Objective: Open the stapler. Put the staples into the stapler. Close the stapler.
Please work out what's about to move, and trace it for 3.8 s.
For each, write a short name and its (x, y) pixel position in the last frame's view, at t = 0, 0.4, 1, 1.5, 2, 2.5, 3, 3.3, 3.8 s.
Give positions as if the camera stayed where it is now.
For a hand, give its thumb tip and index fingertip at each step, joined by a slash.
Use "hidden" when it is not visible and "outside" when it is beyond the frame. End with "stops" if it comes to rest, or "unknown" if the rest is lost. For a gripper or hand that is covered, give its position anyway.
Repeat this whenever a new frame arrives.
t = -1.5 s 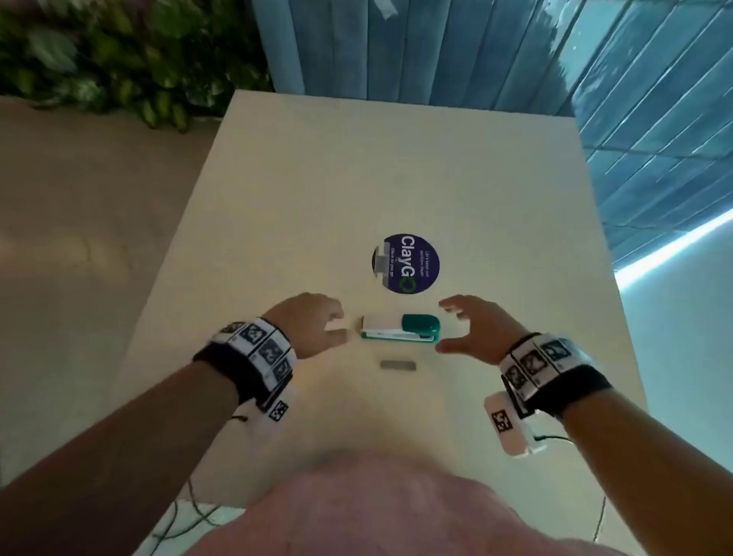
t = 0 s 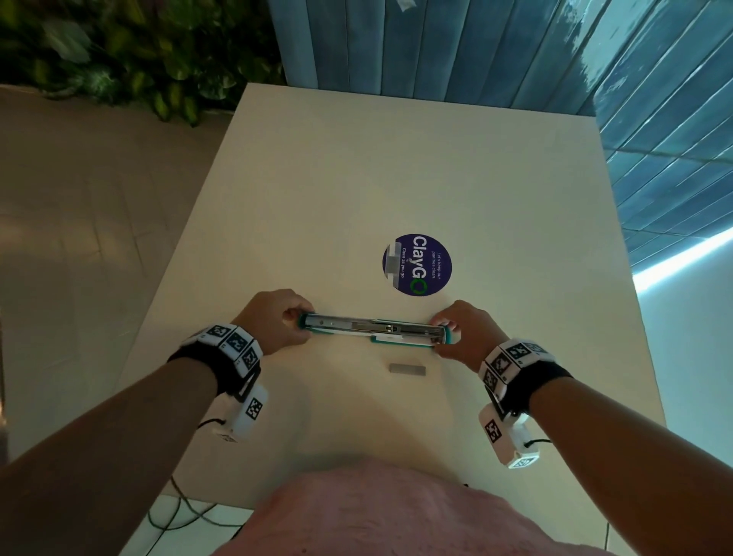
teal and white stapler: (379, 330) (377, 330) (373, 328) (372, 329) (371, 328) (374, 331) (416, 326) (426, 332) (423, 331)
strip of metal staples: (407, 369) (412, 355) (421, 332) (425, 332) (420, 329) hidden hidden hidden hidden
left hand: (311, 337)/(315, 316) (308, 337)/(314, 315) (308, 337)/(315, 314) (310, 335)/(315, 314) (309, 336)/(314, 314) (308, 336)/(314, 312) (416, 330)/(423, 303) (437, 344)/(443, 321) (421, 348)/(424, 315)
right hand: (436, 350)/(432, 329) (391, 396)/(386, 363) (417, 333)/(412, 331) (421, 332)/(418, 332) (416, 328)/(408, 320) (438, 351)/(433, 326) stops

